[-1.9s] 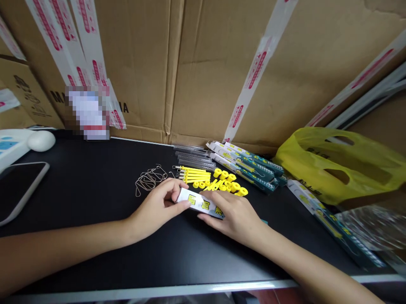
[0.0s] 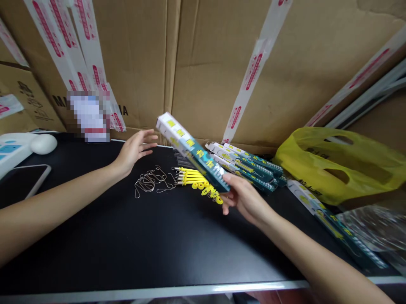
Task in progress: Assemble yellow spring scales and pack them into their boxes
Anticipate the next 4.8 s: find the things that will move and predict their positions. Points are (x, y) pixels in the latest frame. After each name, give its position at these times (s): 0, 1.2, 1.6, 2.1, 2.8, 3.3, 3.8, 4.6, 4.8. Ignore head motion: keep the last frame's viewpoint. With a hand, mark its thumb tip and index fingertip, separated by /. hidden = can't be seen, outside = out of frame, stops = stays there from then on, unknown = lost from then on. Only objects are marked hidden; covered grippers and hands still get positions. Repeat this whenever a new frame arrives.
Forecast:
white and teal spring scale box: (193, 154) (176, 139) (174, 143) (174, 143) (170, 143) (176, 145) stops
left hand: (144, 132)/(154, 133) (198, 160)/(192, 150) (195, 161)/(191, 153) (192, 157)/(187, 153) (189, 155)/(186, 156) (187, 188)/(185, 185) (187, 186)/(184, 184) (188, 185)/(193, 181) (189, 187)/(193, 183)
right hand: (222, 175)/(226, 187) (188, 142)/(189, 136) (187, 145)/(188, 143) (188, 149)/(186, 141) (186, 148)/(184, 142) (196, 161)/(197, 162) (219, 181)/(218, 184) (201, 198)/(198, 191) (201, 196)/(200, 192)

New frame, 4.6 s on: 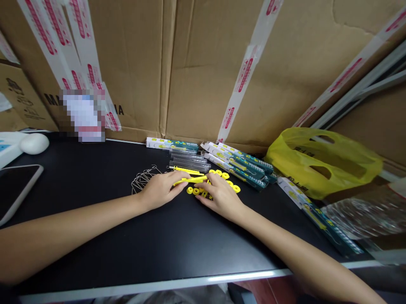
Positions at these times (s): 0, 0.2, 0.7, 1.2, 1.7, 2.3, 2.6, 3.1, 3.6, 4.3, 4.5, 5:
yellow rod with spring: (190, 180) (191, 180) (191, 187) (191, 186) (189, 188) (188, 188) (188, 188) (188, 188) (190, 187) (195, 201) (195, 198) (192, 191)
yellow ring cap: hidden hidden (208, 185) (209, 187) (203, 189) (203, 189) (203, 189) (204, 190) (209, 185) (197, 201) (197, 199) (194, 191)
left hand: (185, 183)/(189, 180) (185, 184)/(189, 181) (186, 190)/(188, 189) (186, 188)/(188, 186) (187, 190)/(189, 190) (188, 189)/(189, 188) (188, 190)/(189, 188) (188, 191)/(188, 189) (188, 188)/(188, 186) (191, 203)/(191, 200) (191, 200)/(191, 198) (191, 198)/(191, 184)
right hand: (197, 196)/(194, 189) (197, 194)/(195, 190) (206, 189)/(208, 184) (207, 192)/(206, 185) (206, 192)/(206, 191) (204, 195)/(203, 189) (204, 196)/(203, 189) (204, 197)/(202, 190) (209, 190)/(207, 183) (193, 208)/(201, 202) (194, 206)/(199, 199) (201, 194)/(202, 195)

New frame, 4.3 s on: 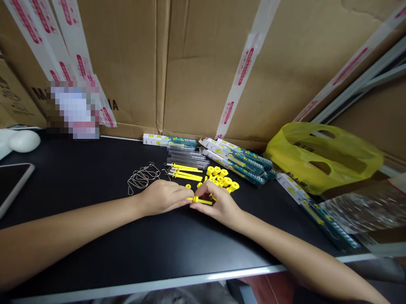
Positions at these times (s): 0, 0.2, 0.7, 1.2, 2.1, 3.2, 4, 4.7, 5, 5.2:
yellow rod with spring: (193, 199) (194, 196) (190, 189) (190, 188) (183, 168) (191, 209) (190, 192) (175, 179) (175, 183) (175, 183)
yellow ring cap: (195, 199) (195, 197) (192, 189) hidden hidden hidden hidden hidden hidden hidden
metal wire hook: hidden hidden hidden hidden hidden hidden (168, 150) (190, 193) (187, 197) (187, 199)
left hand: (189, 201)/(189, 198) (189, 198)/(189, 196) (189, 196)/(189, 181) (187, 191)/(188, 189) (180, 172)/(185, 168) (190, 211)/(188, 208) (187, 194)/(191, 191) (186, 180)/(183, 184) (186, 186)/(179, 193) (185, 188)/(180, 193)
right hand: (191, 206)/(199, 200) (192, 204)/(197, 197) (199, 192)/(200, 192) (198, 192)/(199, 193) (212, 179)/(211, 182) (155, 161)/(152, 163) (173, 159)/(175, 159) (190, 200)/(196, 197) (188, 204)/(193, 201) (187, 202)/(192, 201)

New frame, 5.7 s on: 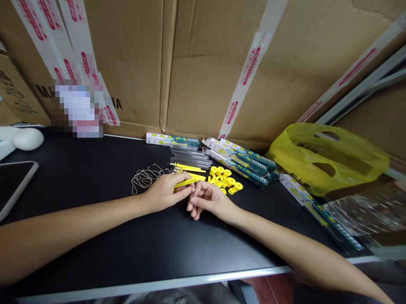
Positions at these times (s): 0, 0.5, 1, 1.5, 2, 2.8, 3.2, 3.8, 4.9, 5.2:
yellow rod with spring: (181, 184) (184, 185) (182, 187) (183, 192) (186, 196) (181, 192) (183, 195) (180, 194) (182, 194) (188, 195)
left hand: (190, 188)/(190, 189) (191, 186)/(193, 185) (193, 192)/(193, 189) (188, 196)/(189, 197) (188, 198)/(190, 197) (190, 194)/(188, 199) (188, 198)/(182, 203) stops
right hand: (191, 200)/(197, 197) (197, 189)/(204, 193) (191, 198)/(199, 200) (190, 204)/(194, 202) (194, 201)/(200, 200) (196, 196)/(202, 199) (196, 200)/(202, 203) (197, 198)/(204, 202) (193, 196)/(197, 200) (194, 197)/(199, 201)

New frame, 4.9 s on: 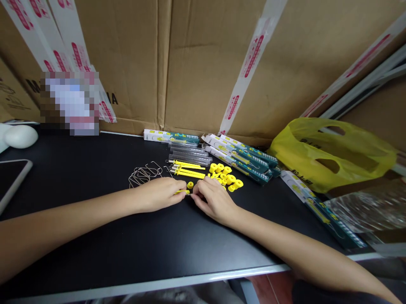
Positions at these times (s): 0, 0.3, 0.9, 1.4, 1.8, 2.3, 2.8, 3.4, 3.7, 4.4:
yellow rod with spring: (181, 192) (187, 193) (183, 193) (182, 193) (188, 191) (189, 192) (188, 192) (189, 192) (189, 192) hidden

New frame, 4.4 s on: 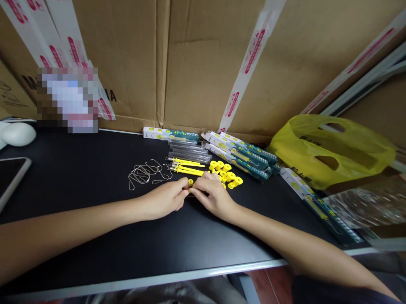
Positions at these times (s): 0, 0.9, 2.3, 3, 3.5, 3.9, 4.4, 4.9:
metal wire hook: (191, 194) (191, 194) (196, 188) (199, 185) (202, 190) (194, 200) (210, 188) (199, 189)
left hand: (187, 191)/(183, 198) (188, 191)/(186, 197) (195, 182)/(189, 190) (195, 186)/(186, 200) (189, 186)/(181, 188) (191, 191)/(185, 195) (186, 178)/(189, 169) (180, 161)/(183, 161)
right hand: (189, 190)/(198, 198) (191, 188)/(198, 197) (192, 192)/(196, 192) (203, 179)/(203, 183) (198, 193)/(203, 191) (192, 191)/(197, 198) (207, 175)/(211, 184) (200, 182)/(205, 188)

